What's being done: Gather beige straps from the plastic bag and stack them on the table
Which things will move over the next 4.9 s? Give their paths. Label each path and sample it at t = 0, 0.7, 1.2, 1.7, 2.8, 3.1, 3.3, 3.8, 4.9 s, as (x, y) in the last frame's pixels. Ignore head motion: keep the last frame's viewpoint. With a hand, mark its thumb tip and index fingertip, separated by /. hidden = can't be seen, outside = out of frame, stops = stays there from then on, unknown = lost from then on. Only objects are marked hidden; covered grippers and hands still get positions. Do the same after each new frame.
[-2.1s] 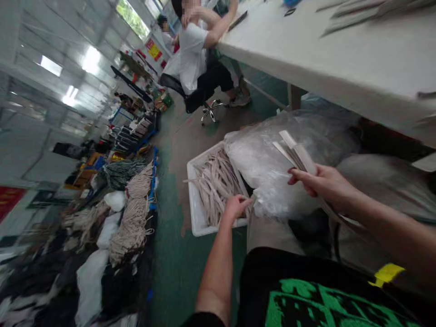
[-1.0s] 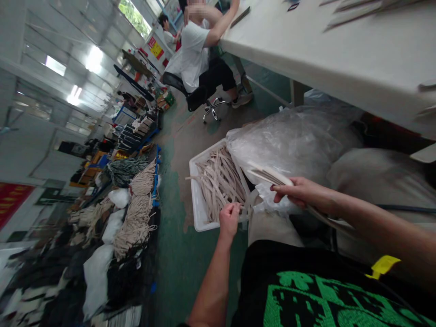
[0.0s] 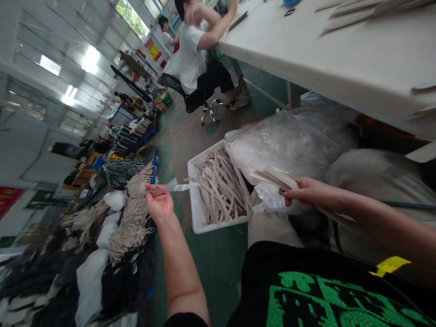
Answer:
bunch of beige straps: (290, 184) (288, 184) (289, 181) (290, 183) (281, 194) (280, 197) (279, 198) (285, 191) (287, 192)
clear plastic sleeve: (178, 186) (272, 193) (267, 203) (272, 203) (229, 205) (228, 210) (222, 212) (220, 215) (223, 212)
left hand: (154, 185)/(155, 186) (290, 200)/(280, 192) (299, 232)/(296, 230) unknown
right hand: (278, 196)/(284, 199) (274, 196)/(278, 189) (279, 192)/(281, 187) (276, 191)/(281, 194) (275, 207)/(289, 211) (275, 206)/(282, 210) (273, 208)/(282, 212) (271, 206)/(288, 209) (271, 207)/(280, 207)

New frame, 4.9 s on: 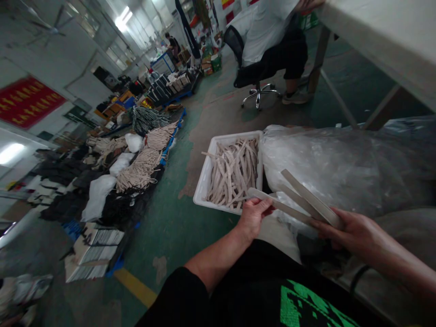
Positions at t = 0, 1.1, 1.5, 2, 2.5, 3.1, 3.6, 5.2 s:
bunch of beige straps: (328, 214) (328, 205) (321, 218) (336, 207) (356, 200) (400, 191) hidden hidden
clear plastic sleeve: (242, 199) (257, 202) (259, 204) (265, 209) (268, 223) (298, 279) (307, 285) (213, 169)
beige strap: (294, 213) (303, 217) (309, 227) (315, 216) (271, 225) (301, 281) (311, 287) (213, 169)
left hand: (280, 203)/(277, 206) (293, 210)/(290, 212) (287, 208)/(284, 213) (282, 203)/(301, 213) (225, 170)/(228, 171) (300, 230)/(300, 236) (344, 218)/(336, 218) (214, 152)/(210, 143)
right hand: (301, 220)/(307, 224) (308, 208)/(316, 216) (311, 228)/(306, 224) (311, 220)/(310, 216) (335, 211)/(324, 217) (369, 192)/(341, 187) unknown

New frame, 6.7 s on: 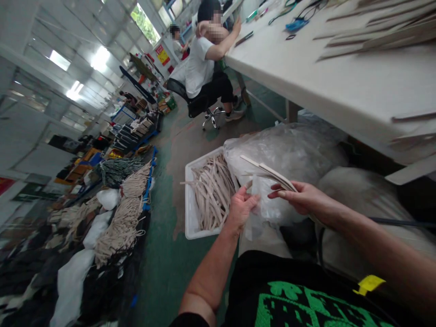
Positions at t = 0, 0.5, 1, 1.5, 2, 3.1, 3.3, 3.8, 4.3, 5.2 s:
bunch of beige straps: (287, 184) (289, 179) (306, 163) (297, 164) (282, 181) (278, 202) (274, 204) (277, 203) (267, 212) (274, 207)
clear plastic sleeve: (258, 195) (282, 208) (274, 206) (274, 211) (220, 202) (228, 209) (226, 212) (220, 217) (223, 215) (219, 216)
beige strap: hidden hidden hidden hidden (259, 191) (256, 210) (255, 211) (255, 210) (252, 216) (256, 214)
left hand: (262, 195)/(256, 183) (298, 221)/(289, 215) (265, 244)/(260, 243) (260, 256)/(252, 259) (179, 201)/(182, 204) (229, 202)/(231, 208) (231, 204)/(232, 209) (230, 213)/(231, 215) (247, 213)/(247, 215) (242, 212)/(242, 213)
right hand: (275, 193)/(271, 190) (276, 189)/(281, 187) (289, 176)/(298, 175) (280, 177)/(294, 178) (269, 191)/(276, 203) (267, 211)/(274, 217) (264, 212)/(279, 221) (272, 210)/(278, 214) (263, 220)/(269, 222) (264, 217)/(273, 219)

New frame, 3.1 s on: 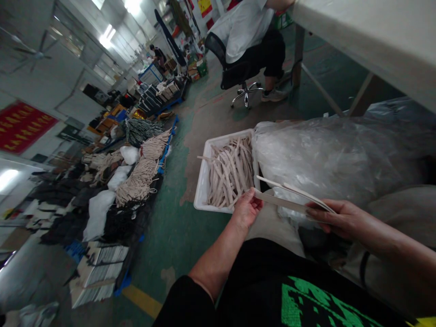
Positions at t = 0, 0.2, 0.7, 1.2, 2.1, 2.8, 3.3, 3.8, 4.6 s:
bunch of beige straps: (320, 203) (314, 204) (315, 204) (299, 210) (312, 207) (324, 202) (326, 205) (324, 205) (321, 205)
clear plastic sleeve: (251, 194) (247, 196) (243, 200) (245, 199) (241, 198) (246, 194) (250, 200) (254, 199) (256, 199)
beige strap: (286, 204) (284, 204) (285, 203) (280, 209) (286, 207) (295, 205) (295, 209) (300, 209) (296, 210)
left hand: (255, 187)/(254, 194) (257, 190)/(254, 195) (257, 198)/(254, 201) (277, 205)/(273, 205) (272, 201)/(268, 202) (273, 200)/(267, 201) (275, 203)/(267, 207) (290, 208)/(282, 204) (293, 209)/(285, 205)
right hand: (306, 209)/(305, 217) (300, 209)/(310, 222) (308, 209)/(310, 214) (293, 216)/(296, 220) (297, 213)/(304, 218) (303, 206)/(317, 219) (310, 209)/(320, 219) unknown

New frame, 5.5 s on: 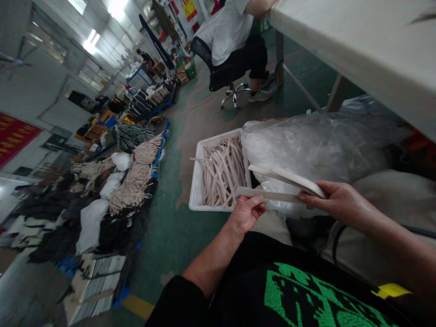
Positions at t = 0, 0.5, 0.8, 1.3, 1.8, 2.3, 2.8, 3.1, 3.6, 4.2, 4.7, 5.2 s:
bunch of beige straps: (312, 187) (305, 192) (314, 177) (294, 192) (315, 187) (317, 172) (302, 180) (327, 170) (308, 181) (339, 163) (341, 165) (323, 170)
clear plastic sleeve: (238, 193) (244, 194) (247, 195) (252, 199) (247, 205) (300, 253) (308, 241) (280, 193) (261, 201) (270, 205) (190, 203) hidden
beige strap: (283, 197) (282, 200) (294, 205) (290, 203) (253, 208) (305, 255) (312, 243) (281, 194) (264, 202) (274, 203) (190, 203) hidden
left hand: (265, 197)/(259, 198) (274, 199)/(267, 199) (270, 199)/(262, 204) (274, 201)/(283, 200) (195, 169)/(195, 167) (286, 194)/(290, 190) unknown
right hand: (294, 197)/(300, 200) (289, 199)/(295, 204) (295, 191)/(292, 190) (284, 203)/(287, 203) (305, 199)/(303, 202) (300, 178)/(295, 170) (289, 186)/(288, 186) (306, 174)/(298, 173) (292, 187)/(296, 193) (312, 170)/(322, 177) (314, 168)/(315, 172) (303, 171)/(306, 179)

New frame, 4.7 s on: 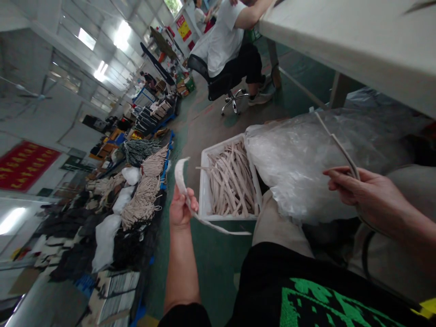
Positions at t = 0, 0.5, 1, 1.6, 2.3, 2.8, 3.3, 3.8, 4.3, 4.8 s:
bunch of beige straps: (352, 165) (333, 171) (328, 172) (327, 174) (307, 193) (314, 185) (317, 179) (320, 177) (319, 177) (297, 190)
clear plastic sleeve: hidden hidden (280, 200) (264, 191) (267, 175) (287, 191) (298, 197) (300, 197) (299, 210) (246, 177)
left hand: (184, 194)/(184, 186) (232, 174)/(229, 169) (293, 213)/(286, 207) (242, 183)/(243, 190) (301, 203)/(294, 188) (293, 201)/(290, 210) (317, 243)/(307, 238) (302, 222)/(296, 222) (304, 231)/(296, 235) (237, 179)/(240, 184)
right hand: (322, 171)/(324, 175) (311, 174)/(316, 182) (309, 178)/(308, 181) (308, 178)/(307, 182) (295, 201)/(299, 205) (297, 194)/(310, 201) (302, 188)/(311, 196) (302, 184)/(312, 190) (300, 183)/(311, 193) (304, 191)/(301, 203)

